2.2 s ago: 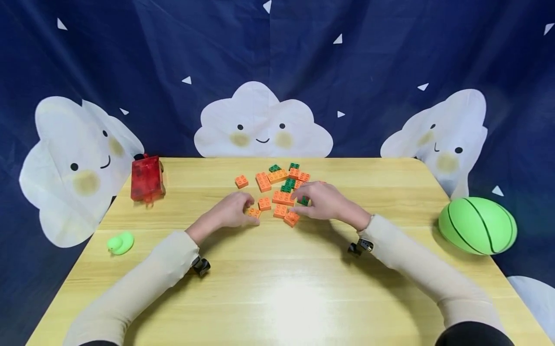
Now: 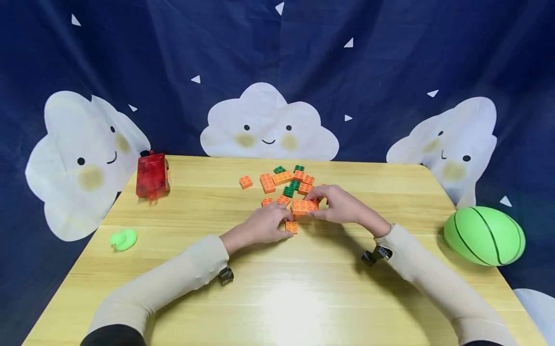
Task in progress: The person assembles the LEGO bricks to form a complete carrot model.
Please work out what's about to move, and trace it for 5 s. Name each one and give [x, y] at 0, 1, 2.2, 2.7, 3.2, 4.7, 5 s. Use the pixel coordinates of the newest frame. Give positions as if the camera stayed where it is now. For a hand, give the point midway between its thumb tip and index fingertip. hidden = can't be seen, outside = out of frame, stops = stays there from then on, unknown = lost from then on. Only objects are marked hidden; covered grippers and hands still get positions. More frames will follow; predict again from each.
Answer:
long orange brick: [304, 207] [293, 222] [292, 225] stops
long orange brick: [267, 183] [267, 183] [267, 183] [267, 183] [267, 183] [280, 185] [278, 204]
left hand: [292, 231] [289, 227] [287, 231] [286, 231] [283, 196] [283, 185] [284, 205]
right hand: [305, 209] [294, 227] stops

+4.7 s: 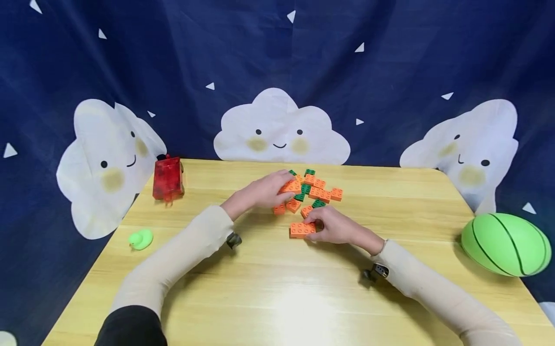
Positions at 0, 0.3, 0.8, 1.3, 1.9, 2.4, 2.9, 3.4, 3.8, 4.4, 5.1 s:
long orange brick: [290, 187] [288, 206] [286, 222] [290, 223] stops
left hand: [293, 188] [295, 208] [294, 227] [296, 228] stops
right hand: [302, 234] [303, 234] [303, 236] [303, 234] [303, 235] [303, 235] [304, 235] [303, 236] [303, 221] [289, 182] [283, 182]

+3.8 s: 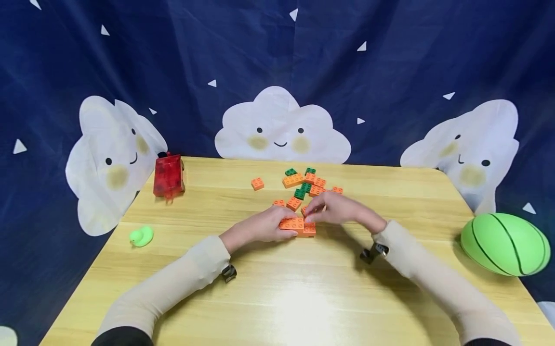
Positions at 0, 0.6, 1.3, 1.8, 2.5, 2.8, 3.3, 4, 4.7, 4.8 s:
long light orange brick: [293, 180] [292, 179] [288, 180] [304, 181] [320, 216] [317, 220] stops
right hand: [304, 220] [290, 180] [283, 181] [295, 184] [310, 220] [307, 223] [305, 227] stops

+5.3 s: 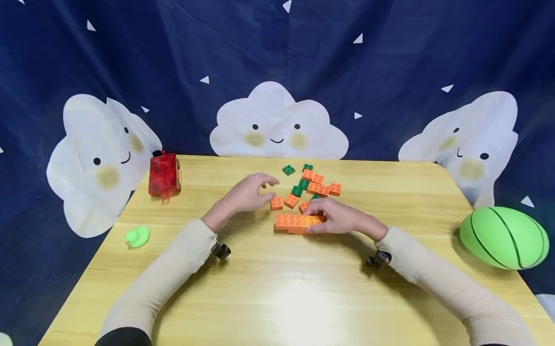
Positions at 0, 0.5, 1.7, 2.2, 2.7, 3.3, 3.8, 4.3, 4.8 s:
small orange square brick: [254, 181] [254, 181] [273, 205] [277, 210] [281, 214] stops
left hand: [277, 192] [256, 180] [277, 207] [282, 214] [285, 217] stops

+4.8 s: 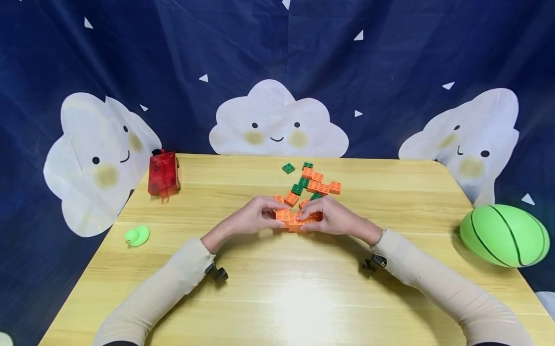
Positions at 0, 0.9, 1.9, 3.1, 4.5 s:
long orange brick: [296, 229] [296, 229] [303, 229] [307, 231] [307, 231]
small orange square brick: [335, 187] [335, 187] [335, 187] [337, 185] [323, 216]
left hand: [286, 218] [285, 218] [296, 217] [307, 223] [307, 223]
right hand: [297, 227] [297, 227] [317, 196] [334, 186] [321, 223]

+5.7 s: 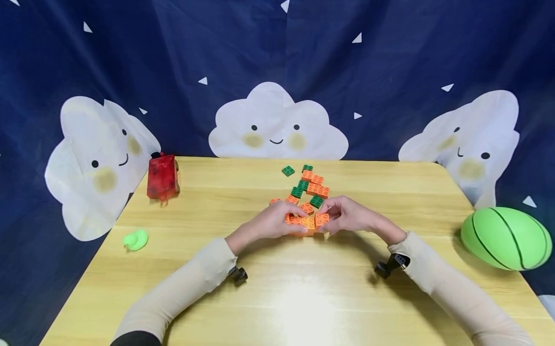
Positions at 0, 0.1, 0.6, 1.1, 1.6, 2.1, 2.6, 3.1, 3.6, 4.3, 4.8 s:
long orange brick: [296, 221] [295, 222] [290, 225] [290, 224] [289, 225] [286, 227] hidden hidden hidden hidden hidden
small orange square brick: [292, 200] [292, 200] [292, 201] [291, 203] [294, 199] [296, 213] [296, 216] stops
left hand: [307, 225] [307, 215] [293, 204] [294, 205] [297, 202] [299, 217] [298, 220] stops
right hand: [319, 227] [319, 227] [308, 222] [302, 229] [302, 229] [305, 230] [307, 232] [306, 231] [306, 231] [307, 232] [305, 219]

